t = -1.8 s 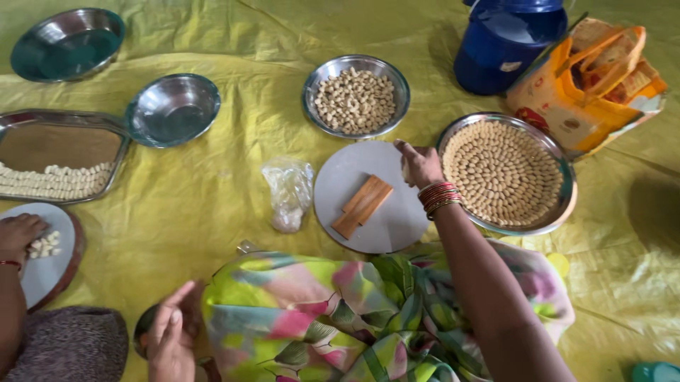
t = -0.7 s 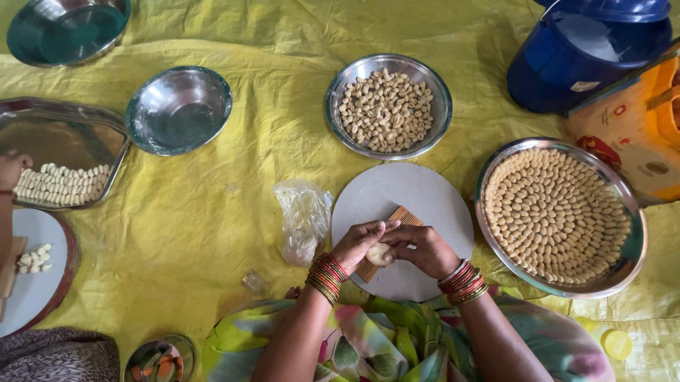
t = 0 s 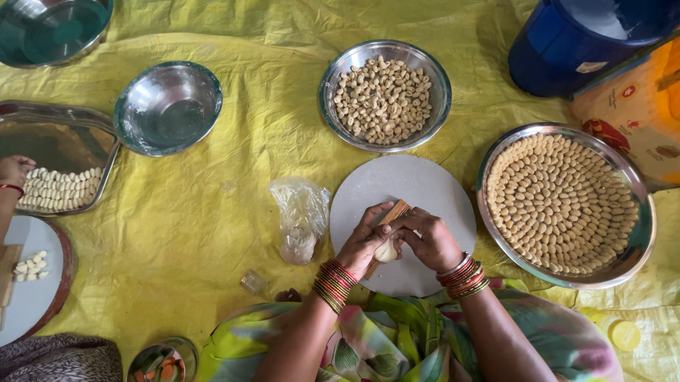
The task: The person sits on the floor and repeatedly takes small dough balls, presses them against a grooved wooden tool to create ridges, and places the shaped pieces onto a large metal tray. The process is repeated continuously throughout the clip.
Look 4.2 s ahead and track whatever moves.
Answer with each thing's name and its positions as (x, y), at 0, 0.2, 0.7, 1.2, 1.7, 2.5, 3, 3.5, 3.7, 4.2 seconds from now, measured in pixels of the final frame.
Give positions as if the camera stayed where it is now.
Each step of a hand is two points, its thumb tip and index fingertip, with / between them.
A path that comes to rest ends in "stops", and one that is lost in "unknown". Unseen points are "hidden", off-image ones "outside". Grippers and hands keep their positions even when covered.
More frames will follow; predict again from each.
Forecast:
large lump of pale dough: (386, 250) (384, 250) (377, 255) (357, 257) hidden hidden hidden hidden hidden hidden
small dough piece: hidden hidden (420, 202) (419, 203) (420, 214) (414, 210) (389, 226) (388, 225) (391, 224) (399, 216)
left hand: (387, 225)/(393, 206) (387, 224)/(386, 202) (383, 231)/(385, 211) (368, 210)/(364, 232) (378, 265)/(363, 231) (367, 255)/(365, 225) (362, 252)/(363, 228) (362, 252)/(363, 233) (361, 251)/(363, 232) (363, 251)/(363, 224)
right hand: (398, 235)/(390, 227) (398, 230)/(393, 223) (417, 204)/(419, 199) (419, 202)/(417, 205) (421, 200)/(415, 209) (417, 214)/(413, 210) (389, 227)/(391, 220) (386, 227)/(388, 219) (389, 224)/(392, 216) (400, 216)/(405, 210)

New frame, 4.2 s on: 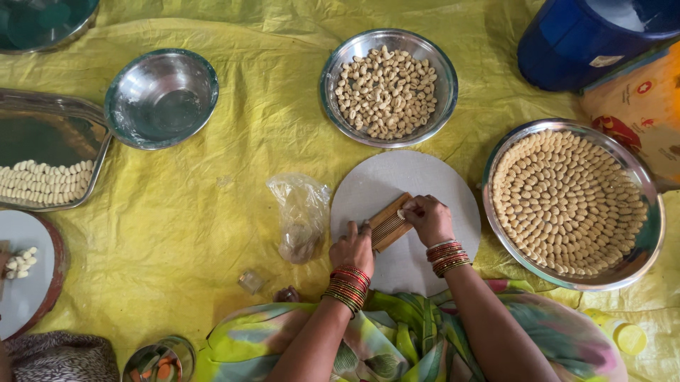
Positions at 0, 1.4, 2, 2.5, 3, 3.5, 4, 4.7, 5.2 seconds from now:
large lump of pale dough: hidden hidden (371, 236) (382, 247) (376, 246) hidden hidden hidden hidden
small dough piece: hidden hidden hidden hidden hidden (414, 203) (414, 209) (411, 213) (392, 230)
left hand: (364, 250)/(365, 222) (367, 211)/(364, 218) (358, 210)/(379, 209) (390, 230)/(399, 217) (382, 231)/(370, 201) (388, 225)/(380, 231) (365, 252)/(365, 229) stops
right hand: (402, 214)/(407, 207) (401, 226)/(398, 215) (380, 241)/(372, 223) (398, 234)/(388, 227) (398, 220)/(394, 208) (419, 202)/(414, 200) (417, 208)/(413, 206) (413, 214)/(413, 210) (392, 230)/(393, 222)

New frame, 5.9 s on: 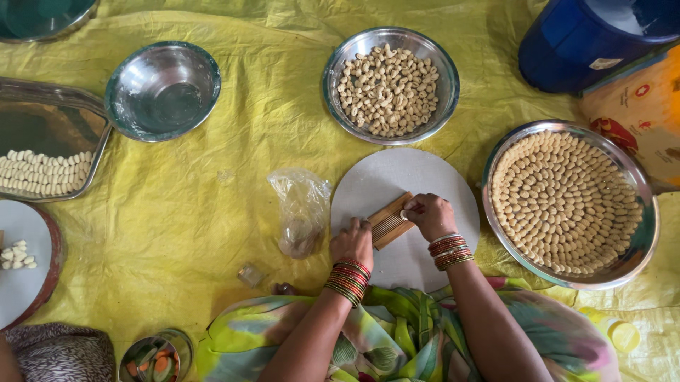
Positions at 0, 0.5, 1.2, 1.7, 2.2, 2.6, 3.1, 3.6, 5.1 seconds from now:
small dough piece: (404, 214) (412, 209) (427, 207) (420, 209) hidden hidden hidden hidden hidden
left hand: (363, 241)/(363, 227) (363, 243)/(363, 225) (363, 244)/(363, 223) (364, 241)/(363, 225) (370, 206)/(371, 206) (369, 202)/(385, 211) (384, 212)/(394, 229) (387, 220)/(390, 227) (376, 250)/(364, 225)
right hand: (405, 214)/(409, 208) (415, 209)/(420, 204) (429, 207)/(425, 206) (416, 203)/(423, 195) (386, 229)/(379, 206) (379, 233)/(372, 211) (390, 229)/(386, 219) (400, 217)/(398, 208) (410, 207)/(408, 206)

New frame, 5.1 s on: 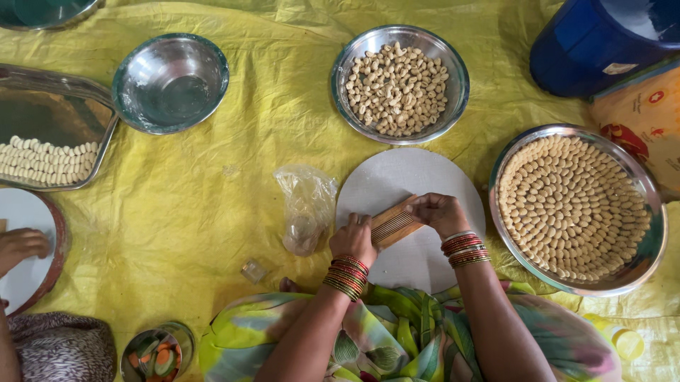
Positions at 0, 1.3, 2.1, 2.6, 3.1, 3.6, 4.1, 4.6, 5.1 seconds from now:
small dough piece: (410, 208) (398, 224) (413, 217) (419, 214) (419, 215) (422, 213) (430, 207) hidden hidden
left hand: (379, 248)/(367, 223) (366, 241)/(366, 229) (365, 238)/(365, 226) (365, 237)/(365, 224) (365, 241)/(364, 228) (366, 241)/(364, 230) (367, 241)/(365, 231) (379, 227)/(367, 221) (369, 198)/(389, 210)
right hand: (415, 206)/(412, 205) (398, 225)/(400, 218) (414, 216)/(420, 211) (426, 211)/(429, 209) (421, 211)/(426, 208) (424, 205)/(423, 204) (430, 202)/(427, 197) (413, 206)/(407, 181) (376, 233)/(372, 214)

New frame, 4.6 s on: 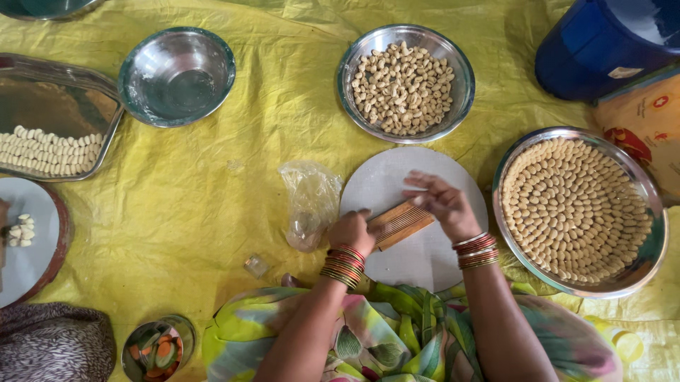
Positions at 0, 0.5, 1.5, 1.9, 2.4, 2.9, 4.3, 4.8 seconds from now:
small dough piece: hidden hidden hidden (435, 187) (438, 184) (438, 183) (411, 205) (395, 219)
left hand: (383, 224)/(370, 218) (374, 194)/(393, 207) (390, 210)/(394, 219) (381, 209)/(390, 205) (391, 223)/(371, 226) (367, 231)/(368, 220) stops
right hand: (418, 202)/(412, 177) (380, 228)/(376, 210) (403, 206)/(398, 194) (435, 186)/(432, 179) (441, 183)/(440, 180) (444, 181)/(438, 183) (410, 207)/(409, 200) (394, 220)/(396, 212)

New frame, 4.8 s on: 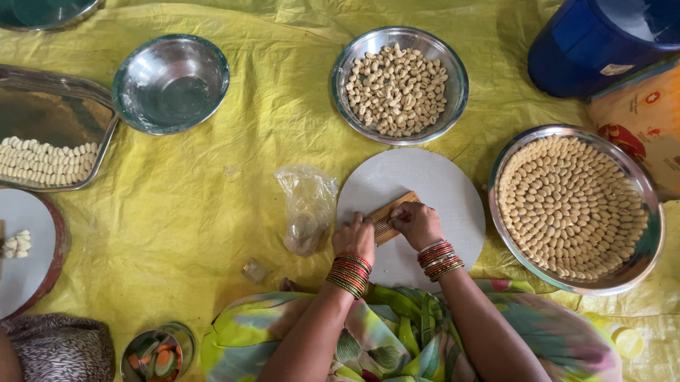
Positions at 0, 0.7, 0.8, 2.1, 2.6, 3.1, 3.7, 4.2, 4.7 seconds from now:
small dough piece: (394, 222) (405, 214) (405, 214) (425, 207) hidden hidden hidden hidden hidden
left hand: (365, 235)/(366, 227) (365, 232)/(365, 222) (365, 232)/(365, 222) (367, 235)/(366, 222) (383, 210)/(371, 205) (382, 204)/(398, 212) (393, 210)/(391, 190) (394, 217)/(385, 194) (379, 203)/(379, 217)
right hand: (393, 223)/(395, 215) (403, 216)/(409, 211) (405, 214)/(412, 210) (426, 202)/(430, 195) (402, 213)/(398, 193) (389, 228)/(381, 213) (398, 217)/(393, 210) (402, 213)/(398, 205) (429, 189)/(428, 181)

